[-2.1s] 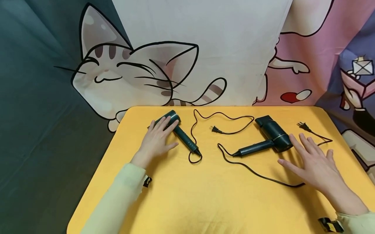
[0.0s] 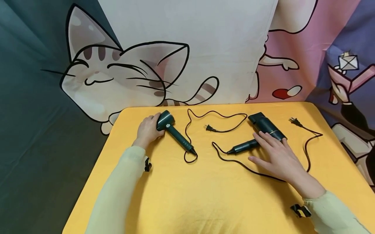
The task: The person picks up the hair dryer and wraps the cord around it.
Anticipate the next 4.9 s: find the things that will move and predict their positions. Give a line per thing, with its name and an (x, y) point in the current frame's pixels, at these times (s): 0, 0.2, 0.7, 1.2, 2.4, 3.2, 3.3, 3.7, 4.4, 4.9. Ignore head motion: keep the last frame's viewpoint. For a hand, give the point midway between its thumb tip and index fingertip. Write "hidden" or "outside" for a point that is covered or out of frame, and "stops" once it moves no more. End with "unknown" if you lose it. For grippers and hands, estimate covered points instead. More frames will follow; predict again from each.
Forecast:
dark green hair dryer with round button and black cord: (168, 126) (169, 125) (169, 121) (169, 119) (174, 120) (179, 123) (179, 123) (179, 126) stops
left hand: (161, 122) (161, 120) (158, 116) (158, 114) (163, 117) (165, 115) (165, 115) (162, 120) (168, 124) (167, 126)
right hand: (251, 146) (247, 144) (222, 134) (204, 130) (207, 133) (213, 132) (212, 131) (212, 131) (217, 128) (217, 125)

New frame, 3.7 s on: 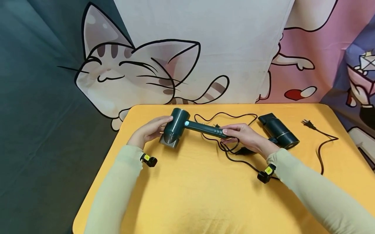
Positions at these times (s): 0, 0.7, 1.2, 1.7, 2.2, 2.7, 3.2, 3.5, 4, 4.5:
dark green hair dryer with round button and black cord: (187, 124) (190, 124) (190, 125) (185, 119) (180, 110) (180, 108) (177, 104) (172, 102) (172, 102) (175, 104)
left hand: (171, 118) (177, 122) (176, 124) (170, 119) (166, 113) (166, 110) (162, 106) (158, 105) (157, 105) (161, 107)
right hand: (221, 131) (226, 128) (226, 125) (234, 110) (229, 119) (221, 124) (225, 124) (232, 119) (236, 103) (231, 89)

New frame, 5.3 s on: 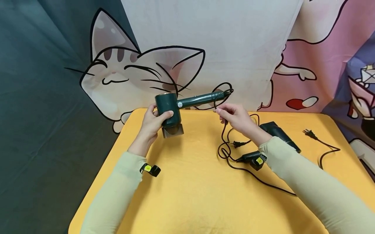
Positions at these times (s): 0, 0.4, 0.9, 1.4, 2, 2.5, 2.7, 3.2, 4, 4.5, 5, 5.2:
dark green hair dryer with round button and black cord: (180, 105) (179, 105) (180, 112) (180, 111) (175, 105) (175, 101) (173, 101) (176, 105) (184, 113) (186, 111) (179, 106) (178, 105)
left hand: (166, 107) (164, 107) (164, 113) (166, 112) (161, 109) (161, 106) (159, 105) (161, 108) (168, 113) (171, 111) (166, 108) (164, 108)
right hand: (216, 111) (220, 110) (226, 104) (223, 99) (216, 107) (216, 117) (219, 119) (222, 120) (235, 98) (227, 93) (221, 101) (219, 105)

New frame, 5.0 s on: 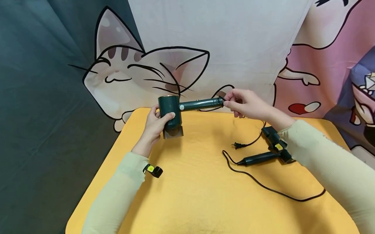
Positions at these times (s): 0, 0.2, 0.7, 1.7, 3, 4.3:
dark green hair dryer with round button and black cord: (182, 107) (181, 106) (182, 105) (182, 110) (189, 118) (185, 109)
left hand: (168, 109) (166, 108) (168, 108) (166, 111) (173, 117) (170, 110)
right hand: (225, 104) (222, 107) (220, 119) (224, 124) (232, 106) (225, 120)

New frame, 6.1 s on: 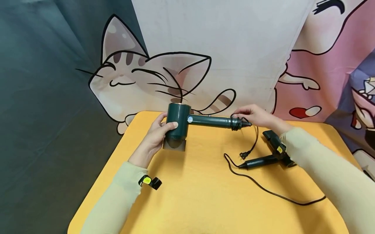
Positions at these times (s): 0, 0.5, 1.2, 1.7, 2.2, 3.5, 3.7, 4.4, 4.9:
dark green hair dryer with round button and black cord: (191, 120) (194, 123) (187, 116) (190, 114) (193, 115) (198, 122) (199, 122) (191, 113) (187, 107)
left hand: (174, 119) (178, 120) (172, 117) (175, 117) (177, 117) (182, 120) (183, 120) (175, 115) (171, 112)
right hand: (235, 118) (237, 110) (223, 118) (225, 127) (227, 128) (240, 115) (235, 113) (221, 104) (221, 119)

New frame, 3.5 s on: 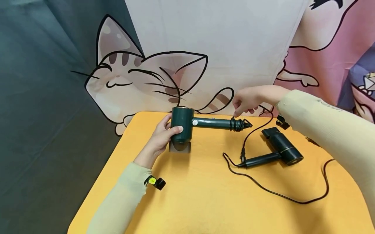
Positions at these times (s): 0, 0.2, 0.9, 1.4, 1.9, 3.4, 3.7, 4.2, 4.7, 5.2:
dark green hair dryer with round button and black cord: (196, 122) (196, 122) (188, 113) (184, 107) (186, 106) (195, 118) (193, 116) (190, 113) stops
left hand: (179, 120) (180, 120) (173, 115) (168, 112) (169, 110) (179, 116) (177, 116) (174, 115) (173, 115) (171, 114)
right hand: (238, 114) (233, 112) (218, 103) (218, 119) (219, 123) (227, 108) (224, 109) (220, 115) (219, 128) (221, 130)

